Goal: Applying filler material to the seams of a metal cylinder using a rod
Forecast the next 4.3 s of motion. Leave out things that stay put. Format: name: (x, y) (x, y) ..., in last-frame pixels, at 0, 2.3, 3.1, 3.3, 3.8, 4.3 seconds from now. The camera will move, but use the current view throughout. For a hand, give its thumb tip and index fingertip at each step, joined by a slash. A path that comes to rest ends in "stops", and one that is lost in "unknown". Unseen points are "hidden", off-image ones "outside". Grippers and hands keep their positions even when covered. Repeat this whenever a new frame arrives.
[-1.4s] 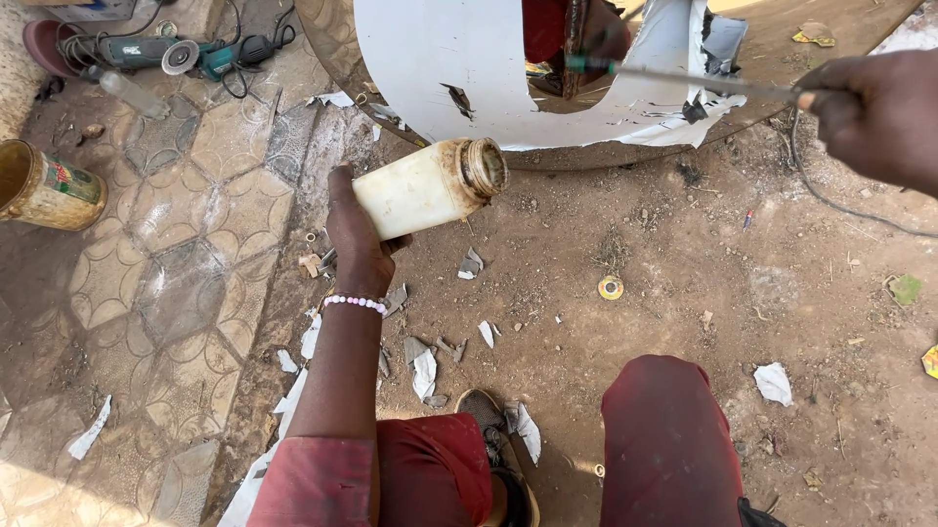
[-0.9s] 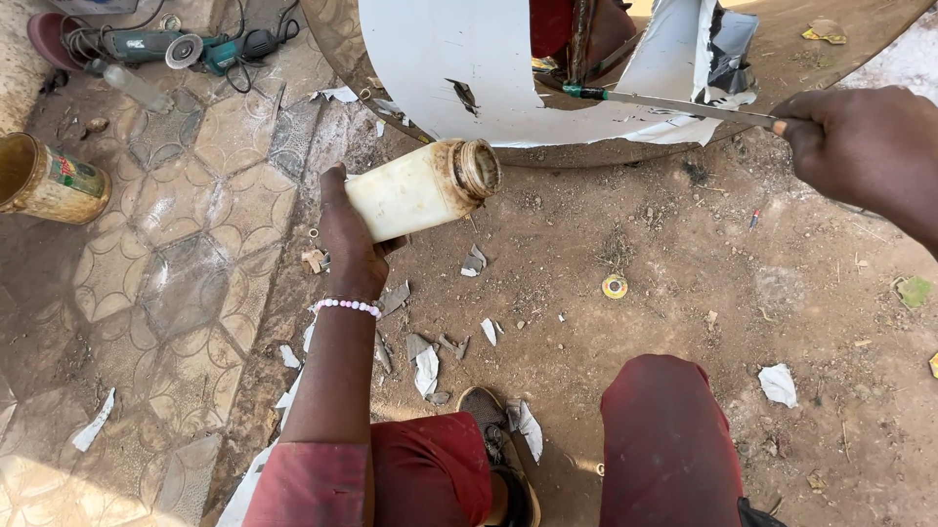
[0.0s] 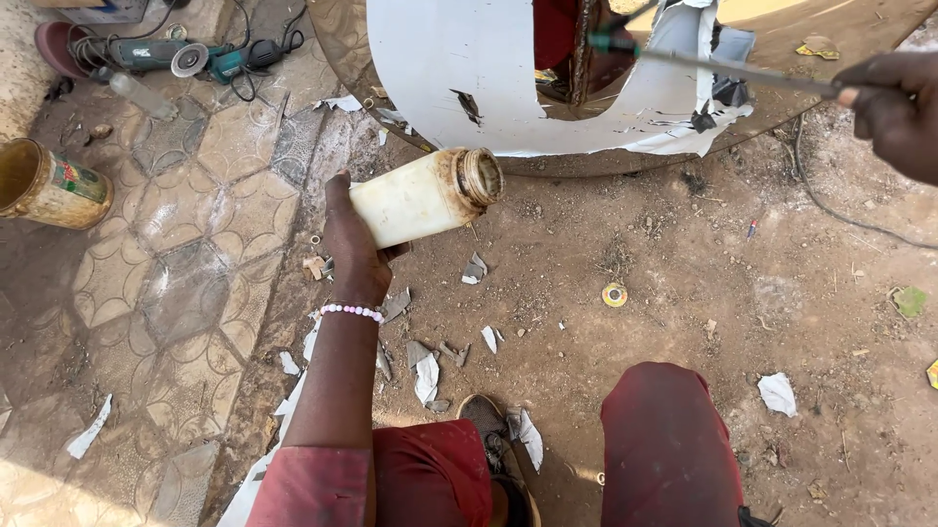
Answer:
white plastic bottle: (425, 196) (458, 181) (452, 186) (449, 183) (460, 176) (458, 176)
flat metal rod with green tip: (728, 70) hidden hidden (739, 4) (711, 71) (688, 128)
left hand: (343, 177)/(367, 194) (378, 154)/(402, 181) (370, 161)/(397, 184) (367, 165)/(395, 182) (378, 157)/(405, 175) (371, 158)/(404, 178)

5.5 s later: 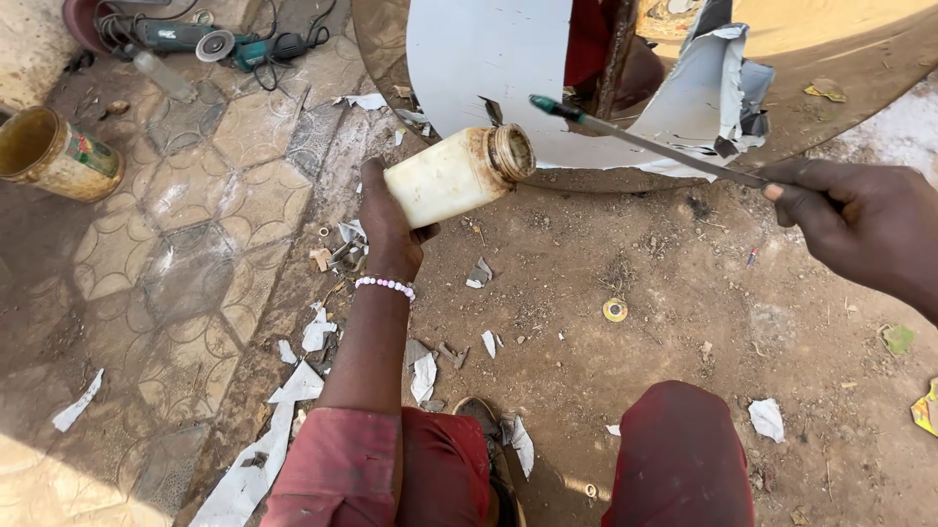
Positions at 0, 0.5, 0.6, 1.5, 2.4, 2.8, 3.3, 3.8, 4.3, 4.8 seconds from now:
white plastic bottle: (456, 174) (420, 182) (419, 183) (479, 210) (431, 186) (404, 174) (394, 173) (404, 170) (406, 167) (415, 166)
flat metal rod with green tip: (663, 149) (622, 118) (609, 130) (581, 206) (623, 185) (553, 65) (496, 12) (514, 8) outside outside
left hand: (378, 162)/(406, 177) (345, 179)/(374, 193) (341, 181)/(372, 194) (394, 159)/(418, 183) (355, 171)/(384, 191) (329, 187)/(365, 197) (317, 190)/(354, 197) (327, 184)/(366, 191) (329, 182)/(365, 190) (337, 175)/(371, 188)
right hand: (779, 189)/(764, 175) (735, 166)/(722, 161) (722, 167)/(711, 152) (637, 217)/(624, 189) (702, 207)/(697, 177) (632, 127)/(640, 99) (544, 57)/(543, 27) (542, 55)/(545, 31) (573, 47)/(578, 29) (630, 44)/(650, 32)

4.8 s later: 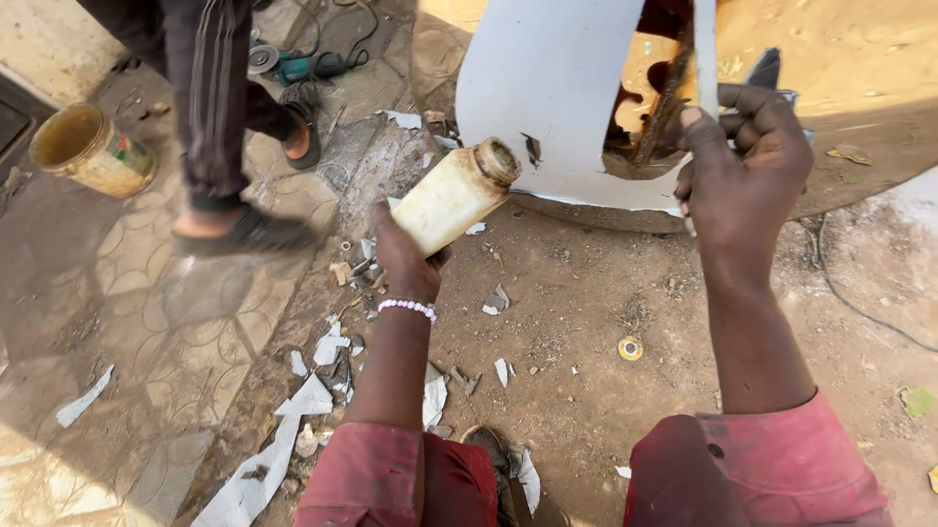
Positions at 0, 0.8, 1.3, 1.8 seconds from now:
flat metal rod with green tip: (705, 51) (730, 57) (699, 61) (714, 83)
right hand: (686, 108)/(706, 99) (721, 127)/(730, 113) (696, 128)/(700, 116) (713, 125)/(684, 123)

